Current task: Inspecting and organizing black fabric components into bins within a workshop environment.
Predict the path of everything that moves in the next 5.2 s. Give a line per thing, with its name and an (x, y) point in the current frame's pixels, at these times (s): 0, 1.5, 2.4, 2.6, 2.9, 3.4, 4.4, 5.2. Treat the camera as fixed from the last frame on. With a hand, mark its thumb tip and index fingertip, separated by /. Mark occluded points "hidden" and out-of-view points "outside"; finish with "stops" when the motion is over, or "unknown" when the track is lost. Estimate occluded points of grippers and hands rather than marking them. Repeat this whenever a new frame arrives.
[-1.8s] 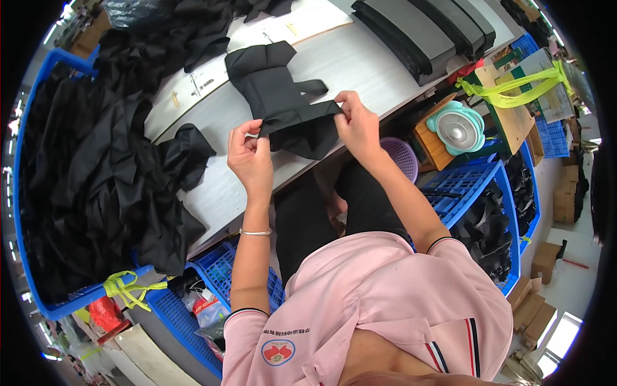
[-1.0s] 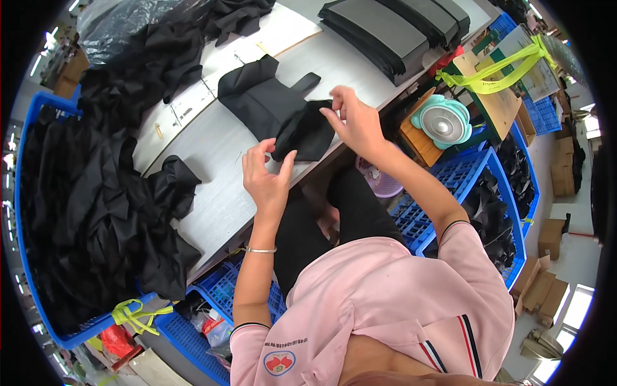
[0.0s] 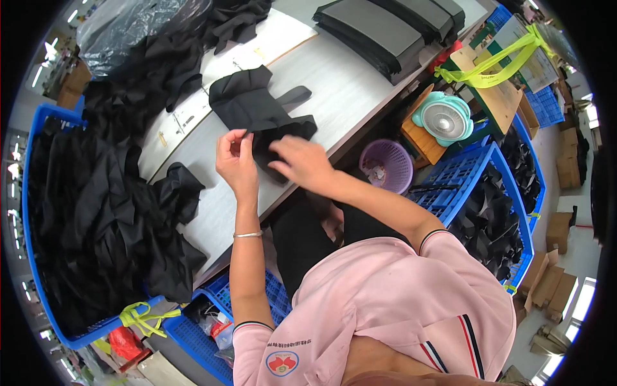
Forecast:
black fabric sleeve with strap: (258, 116) (250, 141) (249, 131) (255, 132) (306, 136) (322, 142) (317, 148) (284, 136)
dark gray foam panel: (374, 29) (334, 176) (318, 193) (322, 194) (331, 197) (343, 200) (328, 197) hidden
left hand: (247, 135)/(243, 135) (334, 193)/(350, 158) (252, 183)/(248, 152) (290, 184)/(303, 148) (312, 209)/(317, 179) (316, 199)/(307, 176) (323, 214)/(306, 190) (305, 202)/(313, 200)
right hand: (274, 166)/(276, 152) (367, 212)/(365, 210) (341, 208)/(333, 188) (320, 198)/(313, 180) (319, 165)/(317, 151) (345, 151)/(330, 145) (333, 151)/(318, 147) (287, 199)/(277, 180)

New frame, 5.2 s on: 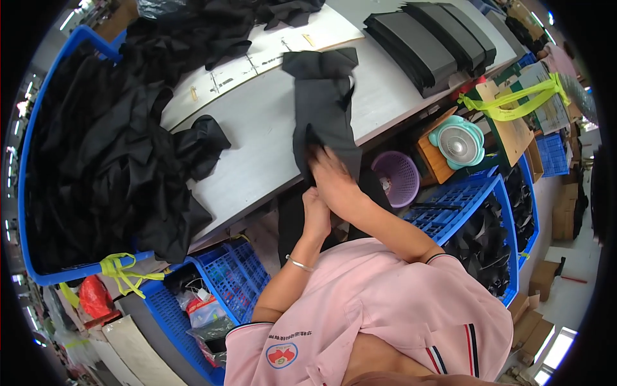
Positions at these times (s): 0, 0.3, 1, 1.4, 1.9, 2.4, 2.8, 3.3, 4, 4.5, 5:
black fabric sleeve with strap: (324, 111) (318, 130) (324, 168) (379, 201) (460, 234) (482, 285) hidden hidden hidden hidden hidden
black fabric sleeve with strap: (202, 147) (202, 147) (202, 147) (202, 147) (202, 147) (202, 147) (202, 147) (236, 124) (285, 142) (340, 150) (368, 172)
left hand: (324, 182)/(333, 182) (310, 189)/(291, 180) (287, 171)/(299, 164) (322, 173)/(336, 167) (374, 196)/(372, 180) (325, 213)/(326, 206) (248, 184)/(245, 175) (238, 138)/(232, 129) (306, 159)/(292, 145) (384, 213)/(378, 211) (360, 182)/(359, 184)
right hand: (310, 174)/(304, 153) (308, 179)/(309, 169) (351, 231)/(346, 225) (397, 193)/(389, 192) (475, 235)/(473, 234) (485, 304)/(492, 307) (472, 271)/(478, 268) (390, 180)/(391, 162) (318, 185)/(315, 177) (331, 182)/(322, 171) (331, 150)/(327, 139)

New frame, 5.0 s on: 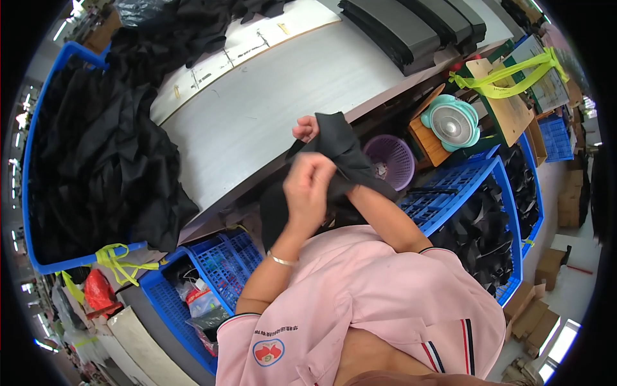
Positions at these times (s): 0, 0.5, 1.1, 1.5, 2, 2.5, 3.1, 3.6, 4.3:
black fabric sleeve with strap: (339, 156) (274, 166) (314, 189) (311, 162) (249, 186) (273, 202) (270, 176) (254, 173) (262, 102)
left hand: (327, 166)/(326, 168) (232, 118)/(234, 119) (284, 157)/(297, 142) (294, 164)/(294, 142) (272, 166)/(280, 151) (249, 194)/(263, 182) (243, 227)/(256, 216) (251, 183)/(258, 166) (242, 135)/(232, 127)
right hand: (299, 136)/(296, 126) (344, 195)/(339, 186) (292, 115)/(290, 123) (271, 191)/(266, 187) (319, 156)/(317, 151) (312, 171)/(305, 169) (325, 142)/(317, 116) (313, 174)/(319, 171) (282, 128)/(276, 124)

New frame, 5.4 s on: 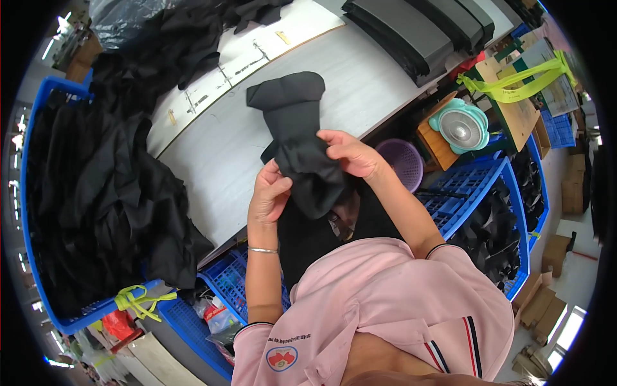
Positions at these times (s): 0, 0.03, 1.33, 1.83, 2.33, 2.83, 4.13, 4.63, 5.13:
black fabric sleeve with strap: (299, 140) (297, 139) (294, 118) (294, 118) (294, 118) (294, 118) (350, 135) (350, 141) (347, 128)
dark gray foam panel: (405, 31) (405, 31) (403, 21) (375, 111) (365, 182) (341, 198) (364, 196) (365, 202) hidden
left hand: (296, 177)/(290, 157) (297, 177)/(292, 158) (274, 172)/(257, 156) (342, 182)/(343, 165) (364, 200)/(379, 154) (355, 204)/(345, 179) (346, 198)/(327, 164) (347, 200)/(350, 170) (338, 208)/(328, 176)
right hand: (328, 152)/(307, 142) (321, 156)/(303, 144) (404, 41)/(413, 32) (374, 148)/(377, 143) (384, 221)/(380, 215) (364, 224)/(362, 203) (365, 135)/(347, 133) (366, 144)/(345, 143) (358, 142)/(343, 132)

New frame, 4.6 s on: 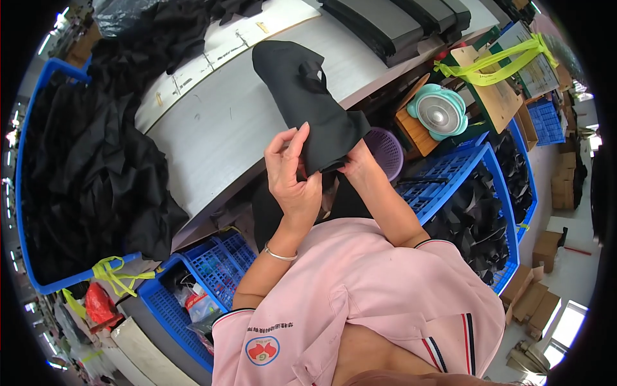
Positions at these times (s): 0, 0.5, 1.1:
black fabric sleeve with strap: (310, 106) (308, 96) (289, 104)
left hand: (310, 163)/(307, 127) (301, 170)/(288, 136) (284, 164)/(289, 163)
right hand: (329, 113)/(310, 113) (322, 111)/(309, 105) (284, 159)/(280, 141)

